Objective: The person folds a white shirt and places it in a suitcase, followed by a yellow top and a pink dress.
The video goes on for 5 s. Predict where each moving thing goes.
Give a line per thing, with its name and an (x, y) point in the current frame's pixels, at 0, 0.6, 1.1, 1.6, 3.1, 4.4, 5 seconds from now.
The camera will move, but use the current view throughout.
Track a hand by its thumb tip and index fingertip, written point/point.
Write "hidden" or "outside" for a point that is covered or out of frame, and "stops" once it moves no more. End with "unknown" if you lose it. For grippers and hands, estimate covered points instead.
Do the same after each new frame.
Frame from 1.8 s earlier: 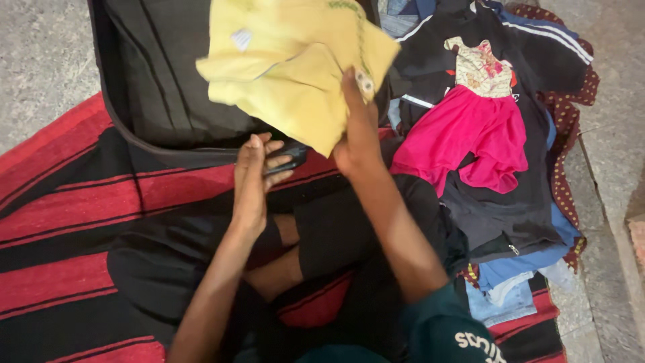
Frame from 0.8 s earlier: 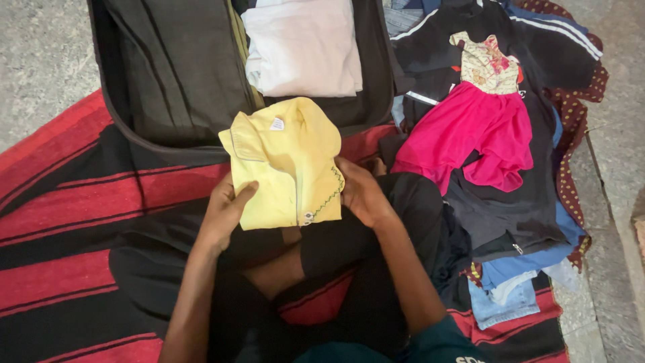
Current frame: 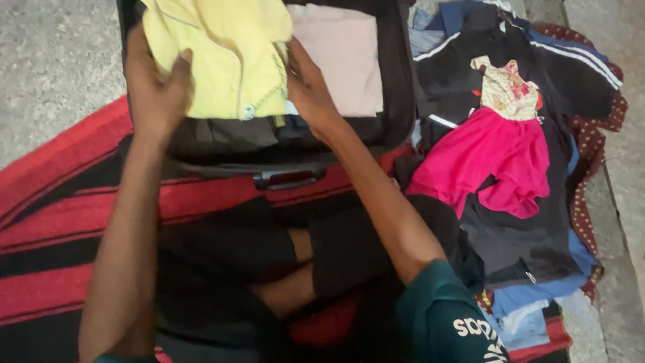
yellow folded top: (220, 55) (198, 60) stops
pink dress with floral bodice: (492, 143) (492, 143) (492, 143) (492, 143) (492, 143) (384, 226) (313, 251)
left hand: (184, 62)/(162, 29) (182, 66)/(159, 27) (207, 63)/(180, 33) (207, 57)/(177, 27) (253, 179)/(237, 150) (289, 219)/(284, 198) (294, 225)/(285, 196)
right hand: (276, 68)/(279, 36) (228, 68)/(238, 30) (221, 80)/(223, 45) (220, 76)/(221, 44) (442, 164)/(455, 155) (360, 285)/(361, 254) outside

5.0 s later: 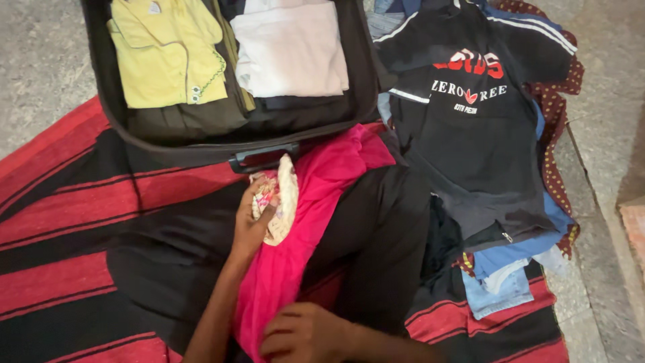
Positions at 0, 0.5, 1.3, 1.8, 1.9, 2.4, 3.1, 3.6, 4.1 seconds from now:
pink dress with floral bodice: (292, 224) (303, 243) (281, 164) (274, 147) (274, 147) (274, 147) (289, 173) (281, 176) (291, 178)
left hand: (275, 205)/(265, 180) (291, 269)/(296, 233) (202, 120)/(208, 93) (191, 74)/(193, 57) (197, 108)/(197, 100) (251, 225)/(208, 201) (198, 235)/(197, 215) (266, 232)/(258, 216) (282, 182)/(269, 171)
right hand: outside/(278, 357) (325, 237)/(334, 187) (350, 116)/(359, 86) (309, 74)/(316, 54) (322, 99)/(330, 96) (337, 177)/(353, 158) (384, 202)/(379, 188) (350, 210)/(358, 195) (292, 257)/(296, 236)

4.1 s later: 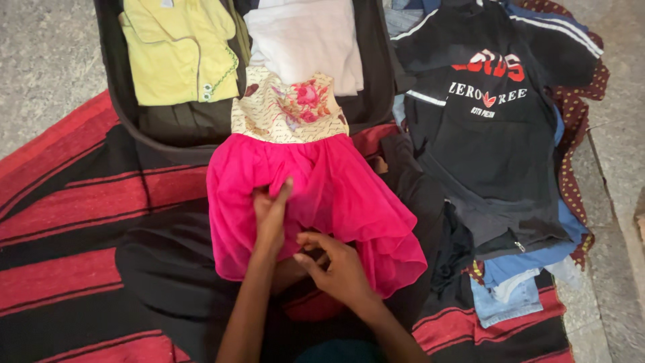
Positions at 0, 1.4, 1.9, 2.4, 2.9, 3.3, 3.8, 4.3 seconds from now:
pink dress with floral bodice: (300, 176) (296, 180) (296, 253) (298, 265) (295, 242) (307, 240) (324, 289) (318, 279)
left hand: (291, 180)/(277, 167) (229, 229)/(199, 207) (241, 328)/(251, 287) (253, 235)/(222, 211) (291, 228)/(299, 223) (296, 241)/(299, 237) (281, 269)/(290, 250) (300, 295)/(323, 274)
right hand: (298, 258)/(303, 236) (372, 202)/(389, 185) (376, 287)/(367, 270) (310, 233)/(316, 204) (306, 255)/(302, 231) (403, 216)/(407, 182) (388, 290)/(380, 268) (331, 266)/(322, 222)

